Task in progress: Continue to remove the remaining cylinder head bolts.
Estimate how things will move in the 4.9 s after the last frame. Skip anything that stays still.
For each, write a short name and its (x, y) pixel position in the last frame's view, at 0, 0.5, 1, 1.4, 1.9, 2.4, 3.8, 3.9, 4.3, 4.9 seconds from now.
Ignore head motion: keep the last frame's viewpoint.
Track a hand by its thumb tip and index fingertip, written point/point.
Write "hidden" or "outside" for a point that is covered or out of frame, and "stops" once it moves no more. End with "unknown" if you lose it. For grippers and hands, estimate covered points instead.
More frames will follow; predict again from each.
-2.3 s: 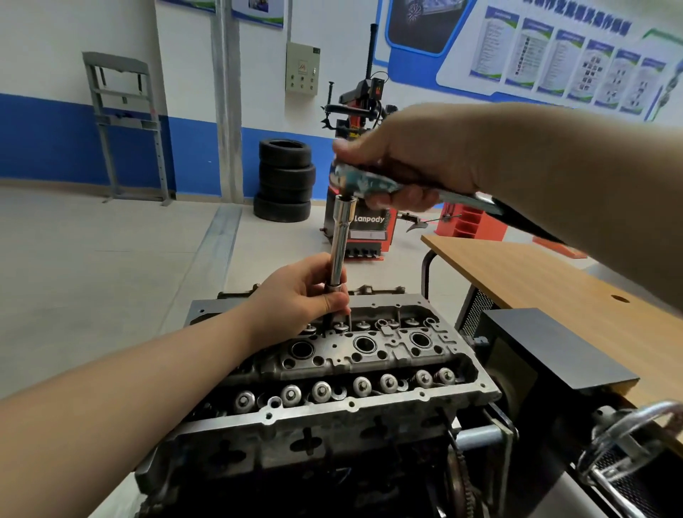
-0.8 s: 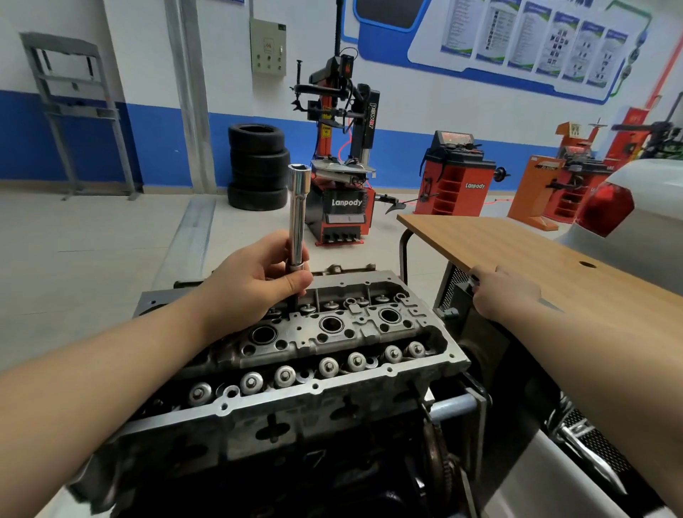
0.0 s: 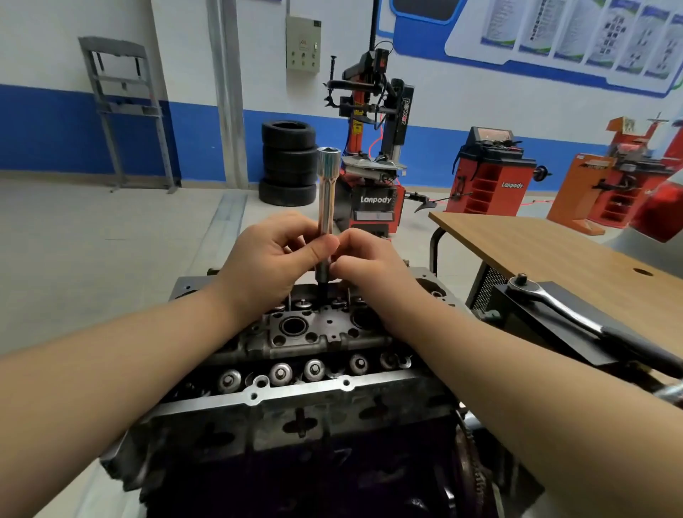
left hand: (331, 241)/(333, 245) (337, 176)/(351, 151) (331, 183)/(339, 188) (338, 198)/(334, 204) (335, 201)/(347, 203) (319, 188)/(344, 193) (324, 199)/(339, 184) (332, 203)/(340, 184) (328, 205)/(341, 188) (341, 208)/(336, 187)
right hand: (329, 270)/(326, 261) (324, 259)/(312, 250) (315, 247)/(321, 239) (308, 243)/(320, 244) (320, 233)/(327, 235) (322, 242)/(318, 232) (321, 252)/(324, 260) (317, 250)/(323, 254) (324, 245)/(328, 260) (311, 249)/(325, 251)

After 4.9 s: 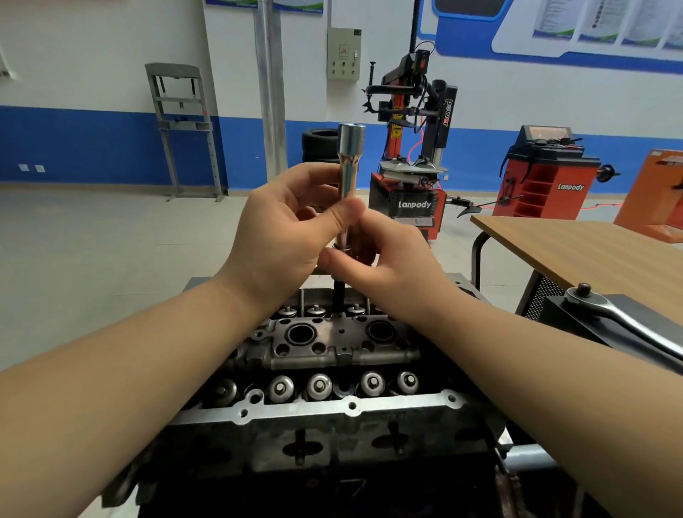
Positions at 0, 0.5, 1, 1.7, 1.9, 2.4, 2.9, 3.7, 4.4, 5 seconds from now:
left hand: (354, 201)/(350, 178) (362, 207)/(350, 182) (354, 200)/(336, 177) (333, 191)/(355, 182) (357, 202)/(349, 181) (357, 202)/(342, 187) (354, 193)/(350, 186) (353, 203)/(348, 175) (347, 193)/(355, 181) (343, 201)/(358, 184)
right hand: (320, 248)/(338, 251) (321, 256)/(324, 239) (318, 261)/(340, 253) (332, 252)/(333, 254) (322, 256)/(335, 254) (321, 259)/(340, 257) (325, 255)/(349, 260) (328, 255)/(339, 258) (328, 253)/(347, 264) (332, 250)/(341, 263)

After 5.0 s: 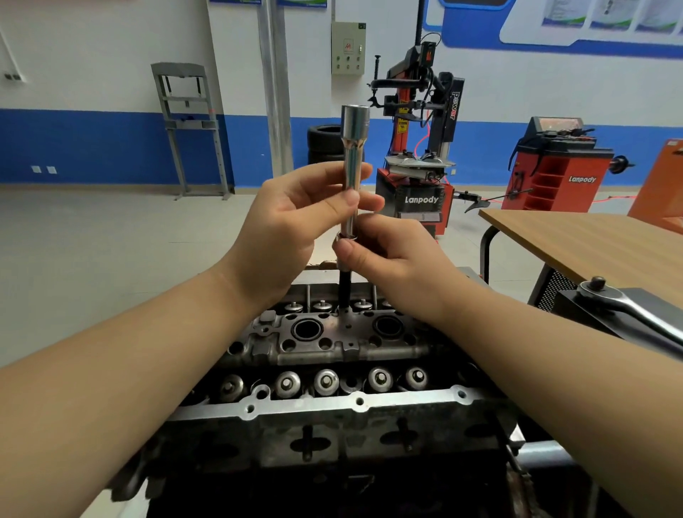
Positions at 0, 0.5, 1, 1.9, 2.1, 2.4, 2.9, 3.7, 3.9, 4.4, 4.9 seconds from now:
left hand: (348, 194)/(363, 176) (348, 195)/(364, 176) (348, 189)/(364, 177) (351, 190)/(366, 176) (368, 197)/(349, 180) (344, 184)/(362, 177) (350, 181)/(362, 168) (347, 177)/(354, 166) (353, 182)/(360, 168) (359, 184)/(363, 169) (362, 189)/(360, 172)
right hand: (337, 244)/(346, 258) (340, 239)/(344, 256) (338, 241)/(342, 254) (336, 246)/(354, 262) (327, 252)/(364, 260) (340, 243)/(345, 259) (339, 237)/(344, 254) (333, 241)/(359, 258) (335, 238)/(345, 255) (329, 240)/(342, 248) (333, 238)/(342, 250)

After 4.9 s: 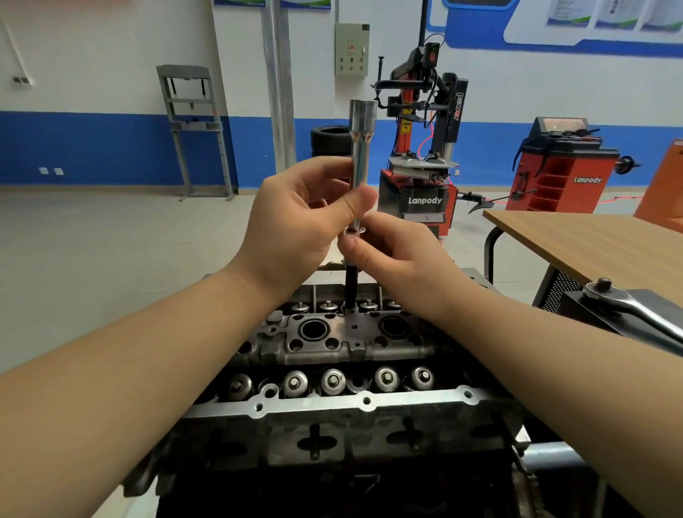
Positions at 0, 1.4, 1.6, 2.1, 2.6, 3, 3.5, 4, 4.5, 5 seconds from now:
chrome extension bar with bit socket: (356, 204) (360, 201) (352, 201) (357, 201) (352, 202) (354, 202) (347, 201) (348, 202) (347, 201) (345, 178)
left hand: (369, 191)/(366, 174) (374, 195)/(366, 179) (352, 180)/(364, 167) (347, 182)/(364, 158) (371, 191)/(362, 167) (367, 188)/(364, 163) (370, 189)/(355, 166) (368, 190)/(357, 176) (370, 191)/(357, 186) (336, 170)/(354, 187)
right hand: (340, 239)/(348, 251) (335, 245)/(352, 246) (340, 244)/(349, 239) (344, 239)/(349, 222) (332, 247)/(359, 251) (333, 248)/(356, 253) (331, 249)/(361, 258) (329, 255)/(366, 254) (330, 254)/(362, 264) (353, 220)/(365, 239)

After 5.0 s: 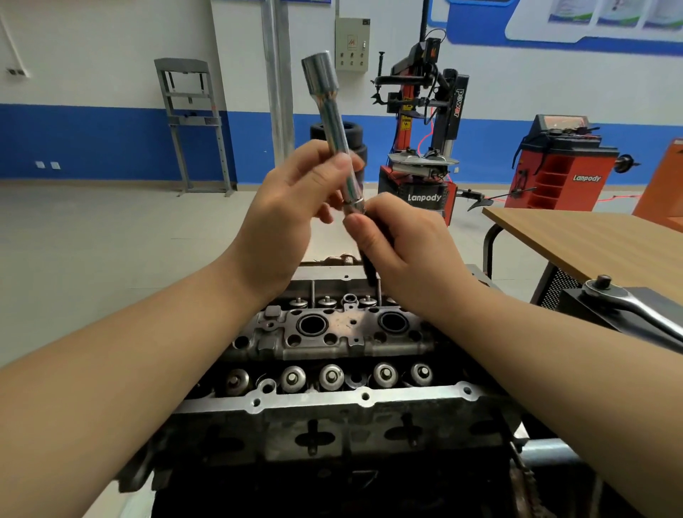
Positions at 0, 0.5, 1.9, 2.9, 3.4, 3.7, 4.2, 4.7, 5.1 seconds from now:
ratchet wrench with red and black handle: (639, 308) (639, 308) hidden hidden (655, 303) outside (601, 234) outside hidden
chrome extension bar with bit socket: (345, 171) (383, 146) (283, 208) (262, 211) (274, 211) stops
left hand: (336, 162)/(354, 181) (374, 284)/(335, 304) (276, 181)/(296, 169) (272, 186)/(282, 174) (276, 192)/(284, 165) (281, 204)/(292, 176) (281, 207)/(292, 185) (277, 211)/(287, 195) (276, 211)/(286, 195)
right hand: (352, 214)/(364, 234) (391, 183)/(391, 209) (272, 253)/(270, 194) (457, 231)/(456, 231) (612, 304)/(627, 288) (644, 318)/(627, 300) (483, 192)/(487, 200) (294, 73)/(337, 117) (282, 62)/(324, 108)

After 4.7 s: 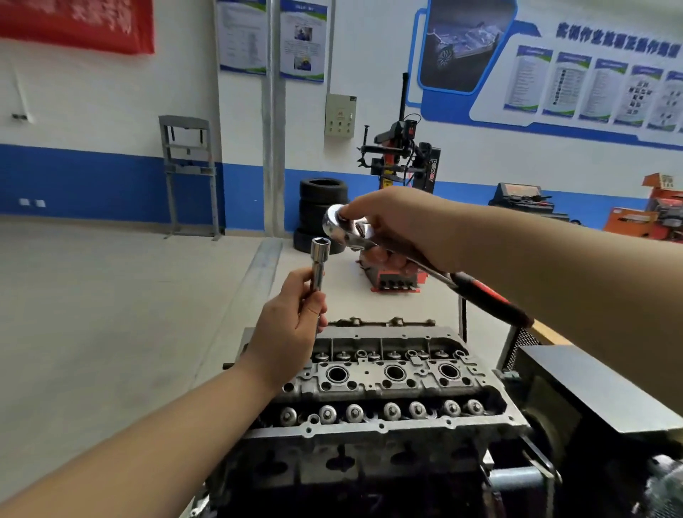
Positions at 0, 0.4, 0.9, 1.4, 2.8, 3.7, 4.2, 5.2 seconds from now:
ratchet wrench with red and black handle: (427, 267) (427, 252) (429, 266) (424, 246) (395, 225) (395, 223) (393, 222) (305, 209)
left hand: (316, 292)/(325, 283) (316, 293)/(324, 282) (319, 292)/(324, 281) (316, 289)/(323, 283) (312, 284)/(320, 269) (313, 285)/(316, 264) (312, 284)/(314, 263) (310, 284)/(318, 276)
right hand: (341, 219)/(366, 244) (334, 212)/(360, 242) (327, 218)/(343, 244) (322, 214)/(345, 243) (292, 206)/(328, 230) (292, 209)/(329, 227) (294, 206)/(327, 228) (270, 193)/(286, 224)

